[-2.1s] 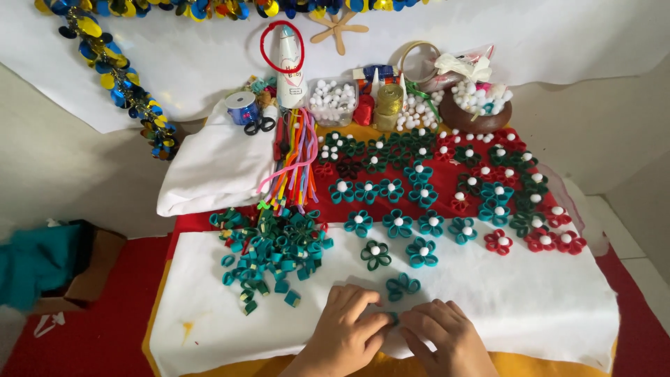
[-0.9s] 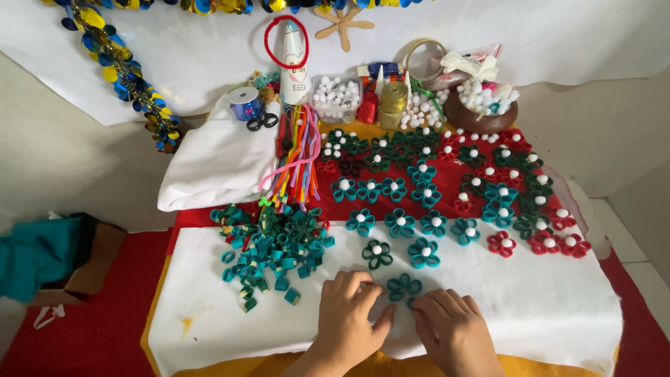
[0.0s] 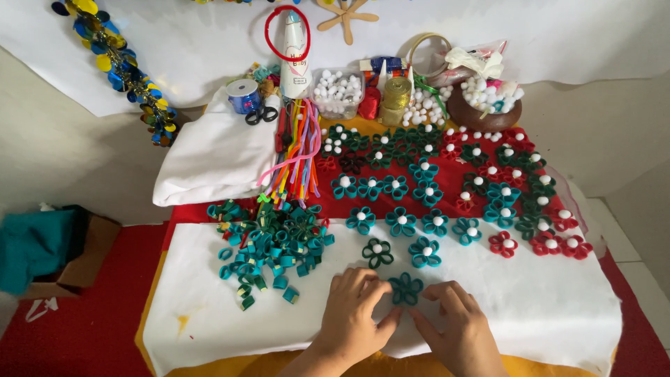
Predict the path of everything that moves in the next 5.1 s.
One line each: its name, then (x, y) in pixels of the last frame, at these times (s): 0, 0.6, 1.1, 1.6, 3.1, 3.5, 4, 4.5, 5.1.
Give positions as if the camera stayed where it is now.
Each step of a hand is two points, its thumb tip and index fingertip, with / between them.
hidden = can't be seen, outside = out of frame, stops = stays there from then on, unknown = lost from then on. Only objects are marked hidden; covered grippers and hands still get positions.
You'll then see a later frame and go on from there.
left hand: (396, 308)/(390, 290) (394, 307)/(398, 300) (386, 305)/(391, 270) (390, 306)/(396, 268) (389, 295)/(400, 280) (393, 307)/(404, 266) (394, 308)/(402, 269) (391, 309)/(400, 273) (406, 315)/(411, 272)
right hand: (415, 317)/(425, 300) (418, 317)/(412, 305) (436, 306)/(432, 290) (426, 312)/(423, 286) (424, 310)/(421, 284) (417, 318)/(419, 274) (422, 313)/(411, 276) (420, 319)/(420, 282) (416, 319)/(416, 281)

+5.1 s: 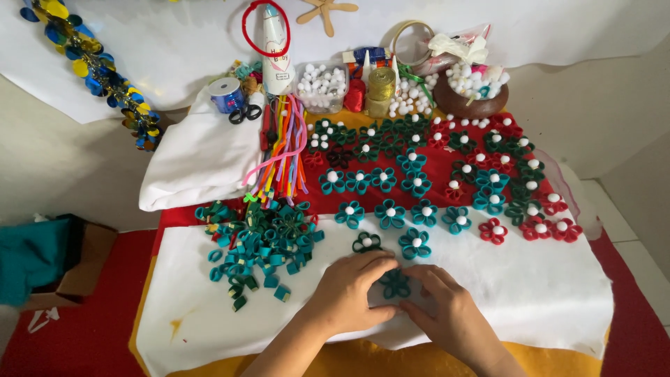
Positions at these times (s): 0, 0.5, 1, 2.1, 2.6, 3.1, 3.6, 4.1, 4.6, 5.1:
left hand: (393, 308)/(397, 265) (402, 311)/(394, 270) (386, 308)/(385, 294) (380, 305)/(371, 302) (374, 300)/(375, 268) (375, 301)/(377, 280) (375, 303)/(378, 280) (377, 305)/(384, 282) (378, 308)/(385, 279) (381, 307)/(379, 268)
right hand: (406, 311)/(404, 273) (406, 312)/(407, 277) (408, 309)/(409, 295) (425, 292)/(417, 279) (412, 290)/(398, 271) (411, 292)/(397, 273) (412, 293)/(393, 270) (412, 294)/(394, 272) (412, 304)/(402, 273) (409, 313)/(414, 270)

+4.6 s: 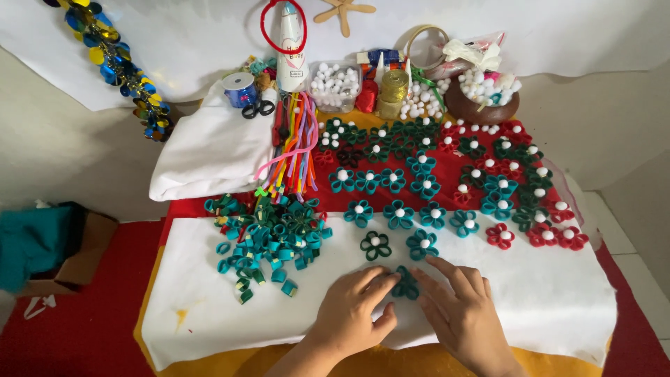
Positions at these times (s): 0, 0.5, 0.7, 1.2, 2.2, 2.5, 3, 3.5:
left hand: (390, 304)/(398, 276) (391, 304)/(392, 265) (392, 301)/(389, 288) (401, 300)/(399, 282) (385, 286)/(388, 269) (382, 285)/(387, 263) (382, 286)/(384, 256) (390, 298)/(394, 279)
right hand: (422, 302)/(413, 271) (418, 311)/(425, 268) (427, 320)/(431, 299) (415, 308)/(425, 299) (436, 285)/(420, 263) (427, 287)/(420, 266) (420, 288)/(411, 263) (431, 298)/(425, 280)

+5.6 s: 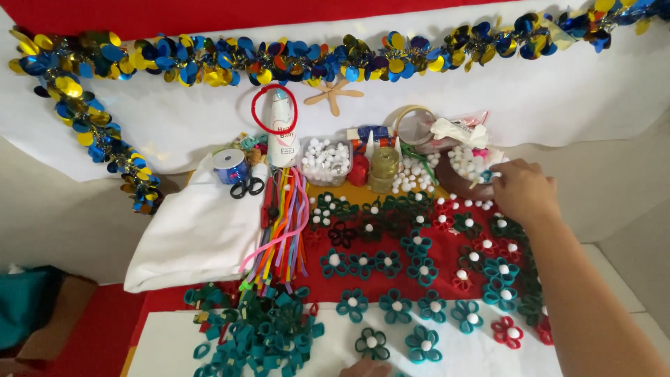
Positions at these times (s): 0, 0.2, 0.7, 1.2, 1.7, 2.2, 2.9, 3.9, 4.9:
white pom-pom: hidden hidden hidden (495, 259) (444, 349) outside hidden outside outside
right hand: (498, 182)/(496, 172) (488, 175)/(482, 161) (474, 175)/(468, 163) (497, 270)/(500, 262) outside outside outside outside outside

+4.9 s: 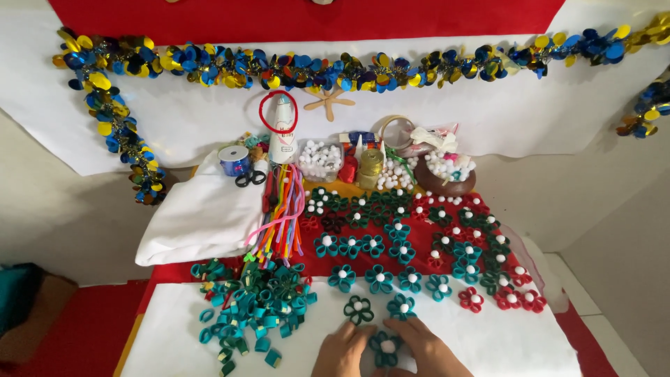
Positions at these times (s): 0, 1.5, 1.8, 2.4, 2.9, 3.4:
white pom-pom: (387, 346) (387, 346) (387, 346) (387, 346) (390, 346) (415, 337)
left hand: (367, 352)/(375, 329) (377, 369)/(373, 337) stops
right hand: (387, 372)/(385, 323) (402, 372)/(403, 332) (403, 365)/(395, 334) (398, 373)/(401, 329) (391, 365)/(390, 342) (408, 349)/(414, 332)

